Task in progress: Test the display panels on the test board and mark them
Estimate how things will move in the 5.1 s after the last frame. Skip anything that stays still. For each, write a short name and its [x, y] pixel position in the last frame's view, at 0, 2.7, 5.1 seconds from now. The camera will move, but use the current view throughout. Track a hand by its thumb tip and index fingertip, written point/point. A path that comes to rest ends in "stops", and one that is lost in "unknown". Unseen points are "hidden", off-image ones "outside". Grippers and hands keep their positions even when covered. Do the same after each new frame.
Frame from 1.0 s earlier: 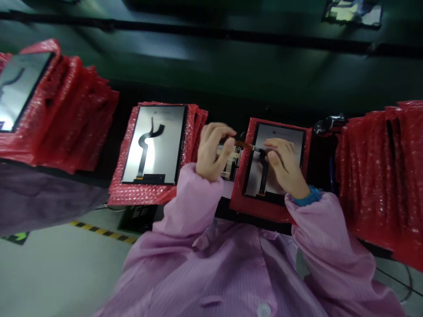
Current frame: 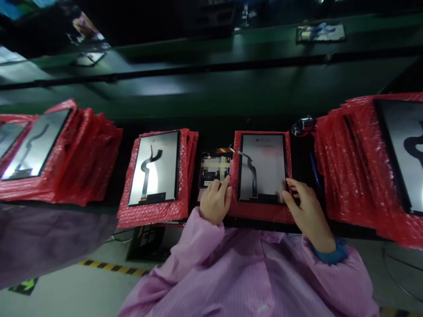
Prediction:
display panel with black flex cable: [263, 168] [241, 149] [239, 164]
left hand: [231, 189]/[232, 177] [217, 158]/[228, 155] [238, 162]/[239, 148]
right hand: [285, 191]/[285, 180] [234, 199]/[247, 165] unknown

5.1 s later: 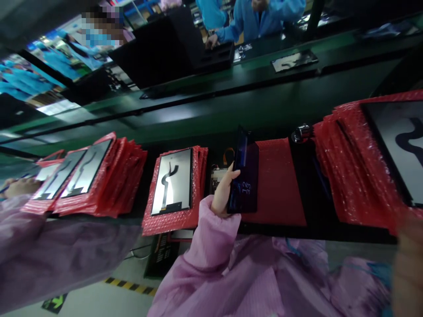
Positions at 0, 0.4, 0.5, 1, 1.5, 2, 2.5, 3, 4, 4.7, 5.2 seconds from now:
display panel with black flex cable: [243, 172] [252, 173] [252, 174] [257, 168] [253, 171] [250, 173] [265, 171] [269, 175] hidden [263, 176] [263, 176]
red bubble wrap sleeve: [274, 181] [274, 181] [274, 181] [274, 181] [274, 181] [274, 181] [274, 181] [258, 168] [264, 177] stops
left hand: [240, 170]/[242, 158] [255, 171]/[253, 154] [258, 171]/[255, 154] [228, 189]/[230, 183] [229, 194]/[234, 185] [231, 198]/[234, 186] [233, 200]/[235, 184] [237, 201]/[245, 191] [226, 173]/[229, 170] [242, 173]/[241, 177] [242, 172]/[242, 177]

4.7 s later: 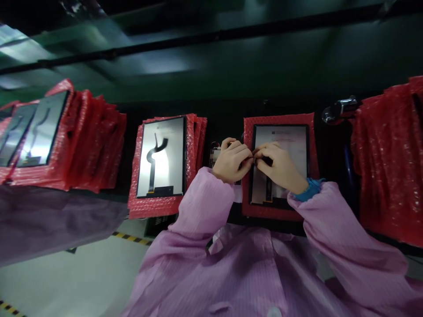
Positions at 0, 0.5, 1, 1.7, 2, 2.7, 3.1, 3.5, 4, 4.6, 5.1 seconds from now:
left hand: [252, 157]/[250, 162] [252, 157]/[251, 162] [232, 154]/[222, 138] [267, 199]/[266, 200] [265, 198]/[265, 199] [265, 206]/[268, 201] [264, 209]/[271, 203] [263, 210]/[270, 204] [263, 210]/[269, 204] stops
right hand: [258, 160]/[255, 163] [256, 160]/[258, 164] [268, 148]/[266, 144] [269, 154]/[266, 144] [268, 154]/[265, 146] [263, 167]/[260, 153] [261, 170]/[261, 169] [259, 172]/[260, 168] [260, 173]/[260, 171] stops

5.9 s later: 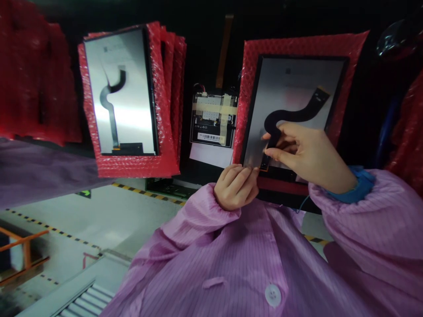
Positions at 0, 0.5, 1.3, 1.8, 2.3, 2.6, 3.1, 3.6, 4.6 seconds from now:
display panel with black flex cable: [295, 116] [295, 115] [295, 117] [293, 119] [292, 121] [291, 121] [288, 128] [287, 124] [287, 124]
orange ribbon cable: [224, 51] [224, 51] [224, 51] [224, 51] [224, 51] [224, 51] [224, 51] [217, 45] [244, 89]
left hand: [253, 178]/[261, 171] [253, 179]/[261, 172] [259, 181]/[267, 168] [260, 187]/[263, 173] [261, 182]/[263, 169] [261, 182]/[266, 169] [261, 180]/[266, 165] [226, 64]/[222, 63] [252, 87]/[255, 98]
right hand: [264, 151]/[262, 140] [263, 152]/[262, 144] [284, 170]/[260, 156] [283, 170]/[259, 159] [283, 170]/[262, 157] [286, 188]/[278, 161] [288, 97]/[297, 94] [283, 95]/[262, 115] [268, 108]/[270, 121]

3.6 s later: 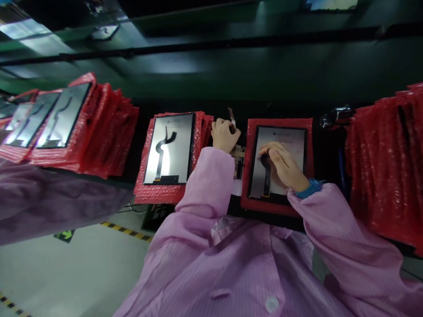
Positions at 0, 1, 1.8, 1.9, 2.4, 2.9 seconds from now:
orange ribbon cable: [232, 121] [250, 143] [258, 151] stops
left hand: [236, 128]/[234, 128] [254, 142]/[256, 148] [255, 152]/[255, 158] [255, 153]/[255, 159] [257, 152]/[255, 158] [258, 151]/[257, 156]
right hand: [272, 148]/[261, 158] [264, 154]/[266, 161] stops

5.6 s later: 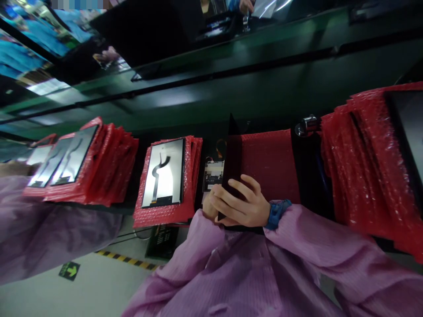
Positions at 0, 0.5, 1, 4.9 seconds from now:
right hand: [216, 222]/[209, 205] [216, 222]/[210, 204] [233, 192]/[235, 159] [306, 112]/[307, 114]

